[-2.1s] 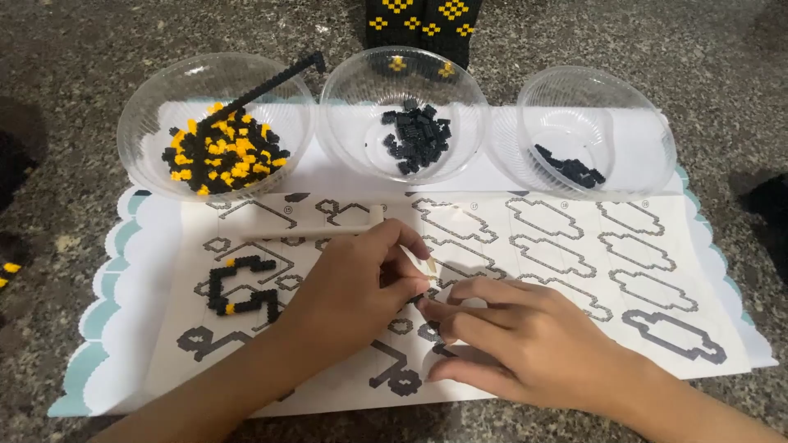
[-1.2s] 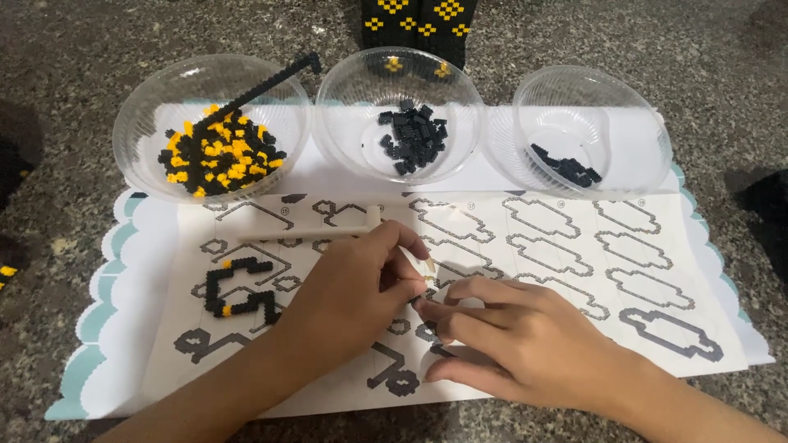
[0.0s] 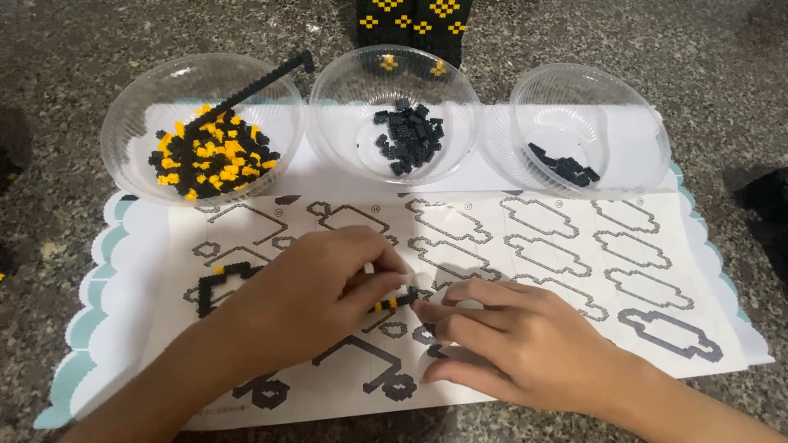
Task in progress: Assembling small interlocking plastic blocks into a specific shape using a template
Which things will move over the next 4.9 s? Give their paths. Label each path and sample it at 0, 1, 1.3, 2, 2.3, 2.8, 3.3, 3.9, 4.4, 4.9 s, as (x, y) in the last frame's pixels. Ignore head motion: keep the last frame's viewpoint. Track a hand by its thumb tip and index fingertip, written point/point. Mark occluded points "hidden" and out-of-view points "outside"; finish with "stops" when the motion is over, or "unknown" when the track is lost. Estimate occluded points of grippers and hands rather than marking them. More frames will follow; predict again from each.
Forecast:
small white plastic mallet: (406, 278) (416, 274) (415, 280) (421, 275) (420, 280) (418, 265) (420, 281) stops

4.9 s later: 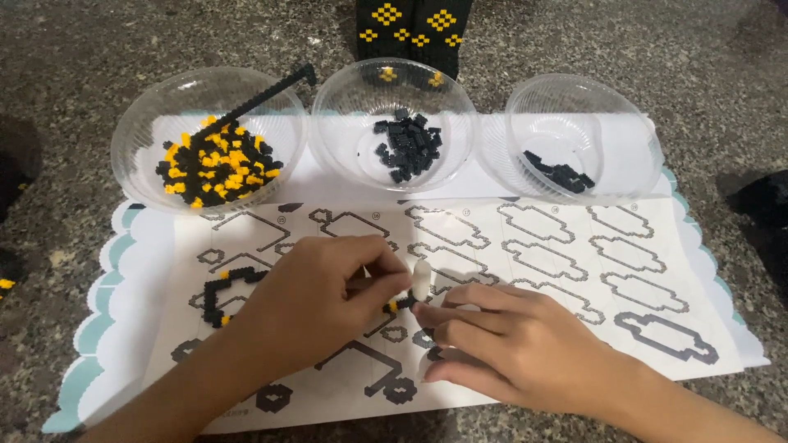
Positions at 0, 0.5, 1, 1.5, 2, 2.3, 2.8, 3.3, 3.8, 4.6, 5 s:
small white plastic mallet: (419, 279) (419, 286) (420, 279) (420, 278) (419, 288) (419, 287) (421, 287) (422, 282) (403, 248) (375, 249) (375, 249)
black and yellow block outline with looped end: (393, 306) (400, 305) (396, 306) (395, 305) (397, 307) (397, 306) (398, 307) (397, 305) (358, 315) (227, 302) (245, 316)
left hand: (407, 280)/(393, 298) (401, 290)/(393, 303) (407, 283)/(397, 295) (404, 281)/(403, 283) (403, 291)/(402, 302) (401, 291)/(400, 299) (398, 288)/(399, 299) (408, 287)/(401, 293) (385, 253)/(382, 258) (385, 311)/(384, 298) (384, 312)/(392, 307)
right hand: (428, 376)/(445, 344) (426, 378)/(444, 346) (427, 379)/(447, 345) (428, 378)/(445, 343) (428, 377)/(448, 344) (428, 377)/(450, 346) (427, 376)/(446, 344) (428, 380)/(444, 345) (426, 382)/(444, 346) (428, 355)/(449, 341) (427, 353)/(443, 333)

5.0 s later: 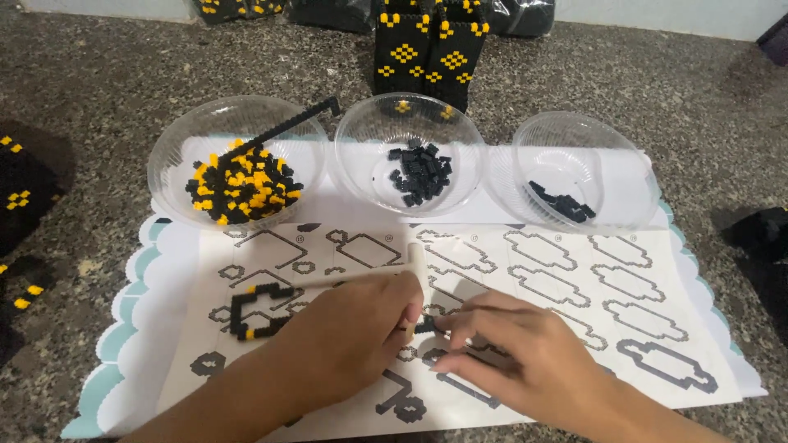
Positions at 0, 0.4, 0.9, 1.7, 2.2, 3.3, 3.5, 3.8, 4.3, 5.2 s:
black and yellow block outline with looped end: (259, 330) (280, 303) (282, 316) (352, 345) (352, 345) (352, 345) (352, 345) (284, 323) (274, 329) (280, 325)
small black block: hidden hidden hidden hidden hidden (557, 174) (569, 166) (513, 252) (482, 270) (452, 323)
left hand: (395, 330)/(403, 325) (390, 333)/(413, 349) (388, 340)/(412, 358) (276, 178)/(280, 163) (271, 171)/(259, 193) (406, 264)/(410, 247) (424, 296)/(425, 282) (432, 352)/(441, 334) (421, 339)/(424, 310) (428, 346)/(437, 331)
right hand: (438, 370)/(453, 351) (450, 333)/(459, 318) (501, 282)/(505, 285) (497, 238)/(485, 246) (422, 169)/(407, 147) (564, 182)/(562, 182) (579, 172)/(577, 172) (517, 269)/(487, 241) (481, 286)/(472, 265) (459, 334)/(446, 319)

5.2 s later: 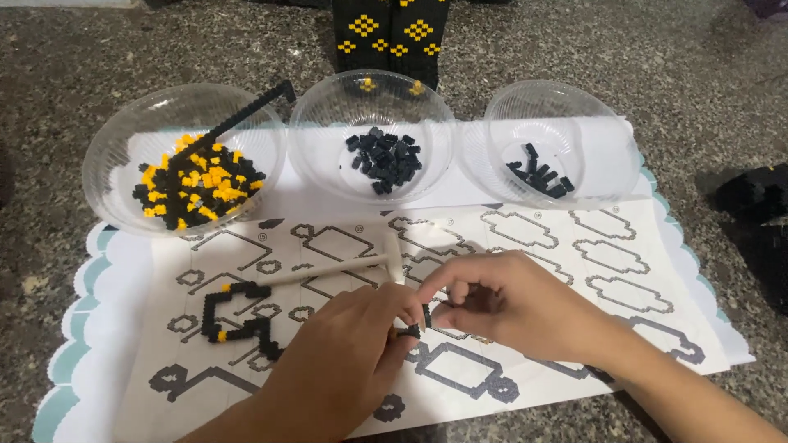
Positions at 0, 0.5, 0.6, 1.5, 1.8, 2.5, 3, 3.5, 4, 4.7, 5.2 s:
black and yellow block outline with looped end: (249, 329) (252, 328) (252, 328) (252, 326) (250, 326) (251, 326) (252, 317) (253, 308) (253, 307) (254, 306) (257, 301)

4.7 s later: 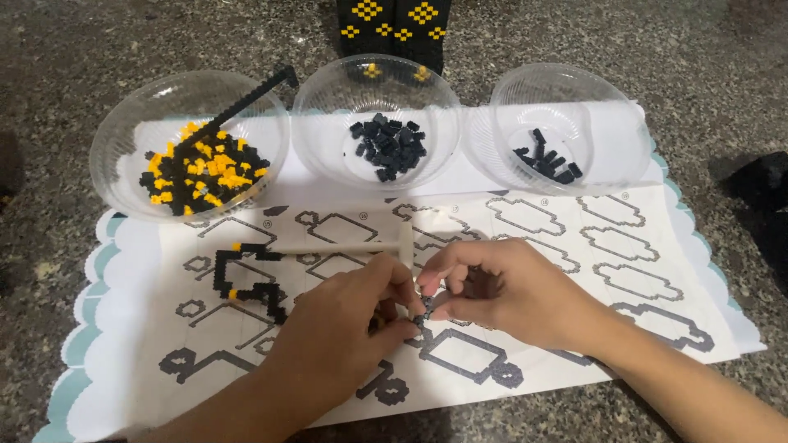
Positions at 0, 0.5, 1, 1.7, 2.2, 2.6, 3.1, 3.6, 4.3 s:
small white plastic mallet: (357, 247) (357, 247) (357, 247) (357, 247) (357, 247) (357, 247) (357, 247) (396, 244) (397, 264)
black and yellow block outline with looped end: (261, 292) (264, 287) (265, 287) (265, 287) (266, 286) (265, 286) (265, 299) (361, 331) (343, 316)
small black block: (426, 304) (426, 304) (428, 303) (425, 303) (426, 303) (426, 303) (427, 302) (418, 310) (395, 293)
left hand: (409, 332)/(404, 307) (406, 329)/(402, 300) (410, 327)/(405, 298) (412, 327)/(405, 303) (413, 328)/(403, 300) (413, 329)/(403, 305) (412, 327)/(401, 306) (384, 273)/(384, 243) (385, 268)/(371, 284)
right hand: (435, 312)/(426, 291) (436, 311)/(424, 288) (436, 314)/(425, 288) (435, 313)/(422, 286) (434, 311)/(421, 287) (434, 311)/(423, 289) (437, 310)/(426, 289) (429, 323)/(425, 322) (429, 326)/(422, 330)

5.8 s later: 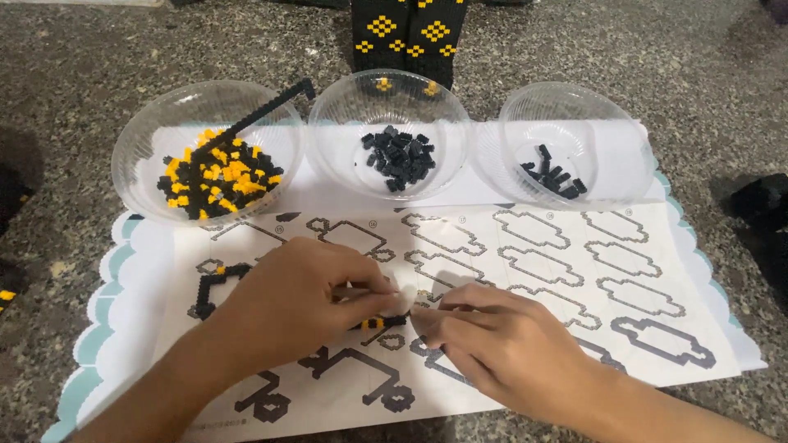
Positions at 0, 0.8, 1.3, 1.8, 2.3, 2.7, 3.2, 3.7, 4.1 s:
small white plastic mallet: (401, 297) (410, 276) (405, 305) (396, 292) (402, 284) (350, 200) (374, 236) (351, 255) (351, 255)
black and yellow block outline with looped end: (367, 324) (357, 323) (369, 324) (359, 323) (328, 327) (300, 329) (299, 331) (320, 308) (339, 297)
small black block: hidden (406, 301) (405, 301) (404, 301) (403, 301) (402, 303) (402, 304) (432, 293) (451, 264)
left hand: (403, 303)/(388, 310) (408, 282)/(398, 284) (401, 311)/(386, 319) (390, 294)/(391, 304) (393, 282)/(386, 297) (339, 210)/(344, 210) (334, 249)/(369, 225) (315, 234)/(332, 214) (273, 220)/(292, 210)
right hand: (438, 340)/(440, 345) (440, 338)/(442, 345) (438, 334)/(430, 342) (441, 334)/(436, 344) (440, 337)/(432, 345) (435, 342)/(435, 348) (409, 345)/(401, 283) (442, 313)/(432, 286) (463, 279)/(452, 236)

